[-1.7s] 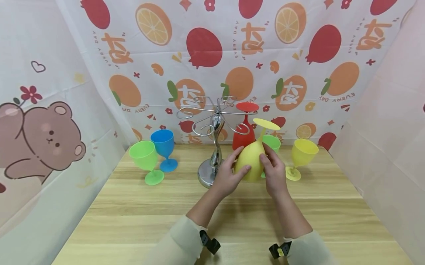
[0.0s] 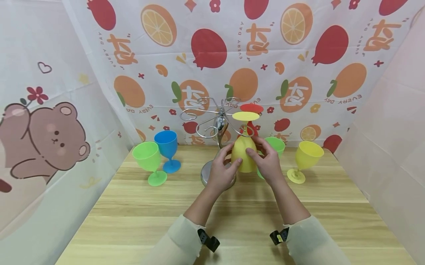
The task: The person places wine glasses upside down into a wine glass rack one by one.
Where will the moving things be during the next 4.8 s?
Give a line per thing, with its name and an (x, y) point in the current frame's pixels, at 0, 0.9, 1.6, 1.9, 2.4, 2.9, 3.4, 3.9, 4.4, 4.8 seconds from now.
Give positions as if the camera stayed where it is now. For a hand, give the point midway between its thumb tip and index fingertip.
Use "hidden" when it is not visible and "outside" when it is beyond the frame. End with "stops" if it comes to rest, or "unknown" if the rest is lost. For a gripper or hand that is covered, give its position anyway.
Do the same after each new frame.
yellow plastic wine glass: (244, 147) (237, 149) (234, 150) (234, 151) (235, 152) (236, 154) (241, 155) stops
left hand: (226, 151) (221, 153) (217, 154) (217, 156) (218, 157) (219, 159) (225, 160) (228, 161) stops
right hand: (238, 143) (231, 144) (229, 147) (229, 148) (230, 150) (231, 152) (236, 153) stops

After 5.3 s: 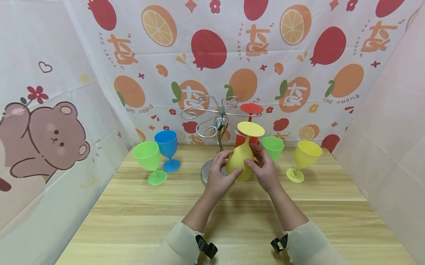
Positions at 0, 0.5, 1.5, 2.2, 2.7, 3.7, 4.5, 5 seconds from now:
yellow plastic wine glass: (242, 156) (242, 157) (240, 156) (239, 157) (241, 157) (246, 153) (248, 148) (249, 145)
left hand: (227, 160) (226, 162) (224, 161) (223, 161) (220, 156) (211, 138) stops
right hand: (237, 152) (235, 154) (235, 146) (232, 142) (233, 142) (238, 139) (240, 133) (240, 128)

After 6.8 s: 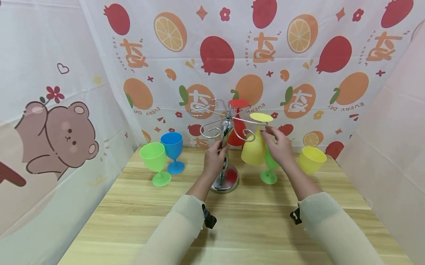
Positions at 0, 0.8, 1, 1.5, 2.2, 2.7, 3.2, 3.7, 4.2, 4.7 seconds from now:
yellow plastic wine glass: (311, 162) (311, 162) (311, 162) (307, 165) (306, 164) (304, 173) (289, 175) (271, 171) (261, 163) (262, 161)
right hand: (253, 129) (280, 142) (287, 143) (291, 150) (291, 153) (296, 157) (289, 158) (273, 155) (265, 150) (263, 150)

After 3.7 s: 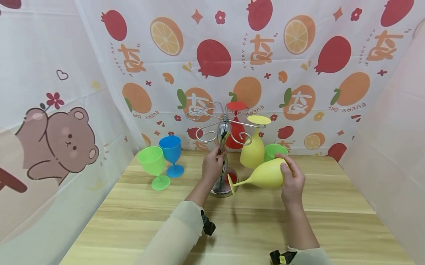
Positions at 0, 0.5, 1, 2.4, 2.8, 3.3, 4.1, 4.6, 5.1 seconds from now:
yellow plastic wine glass: (264, 176) (254, 169) (253, 168) (245, 165) (246, 165) (246, 164) (241, 162) (244, 163) (246, 162)
left hand: (215, 151) (216, 152) (216, 152) (220, 165) (227, 167) (237, 169) (231, 167) (236, 168) (237, 167)
right hand: (271, 158) (262, 153) (261, 153) (254, 154) (254, 155) (254, 155) (252, 156) (240, 160) (240, 161)

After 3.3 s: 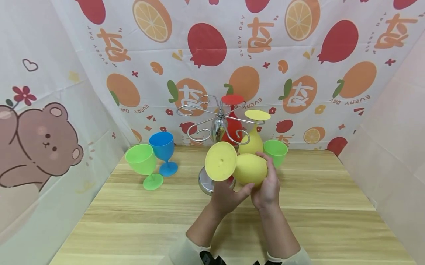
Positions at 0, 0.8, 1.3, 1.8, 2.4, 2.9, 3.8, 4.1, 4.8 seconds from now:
yellow plastic wine glass: (245, 168) (238, 166) (242, 168) (245, 167) (253, 163) (253, 162) (250, 158) (250, 157) (247, 155)
left hand: (234, 171) (227, 169) (233, 170) (234, 169) (235, 165) (236, 166) (231, 161) (231, 160) (227, 158)
right hand: (253, 154) (250, 155) (238, 162) (238, 162) (251, 156) (252, 154) (248, 152) (246, 152) (242, 152)

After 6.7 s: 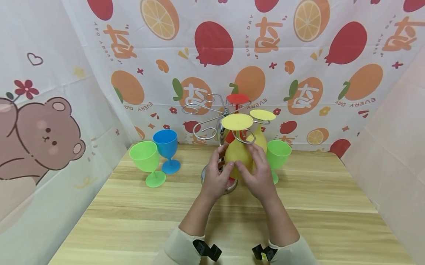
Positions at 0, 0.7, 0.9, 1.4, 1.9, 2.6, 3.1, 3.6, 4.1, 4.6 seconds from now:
yellow plastic wine glass: (238, 153) (240, 159) (241, 160) (243, 161) (244, 161) (245, 162) (244, 163) (243, 163) stops
left hand: (220, 153) (223, 159) (224, 160) (226, 161) stops
right hand: (228, 152) (230, 159) (231, 161) stops

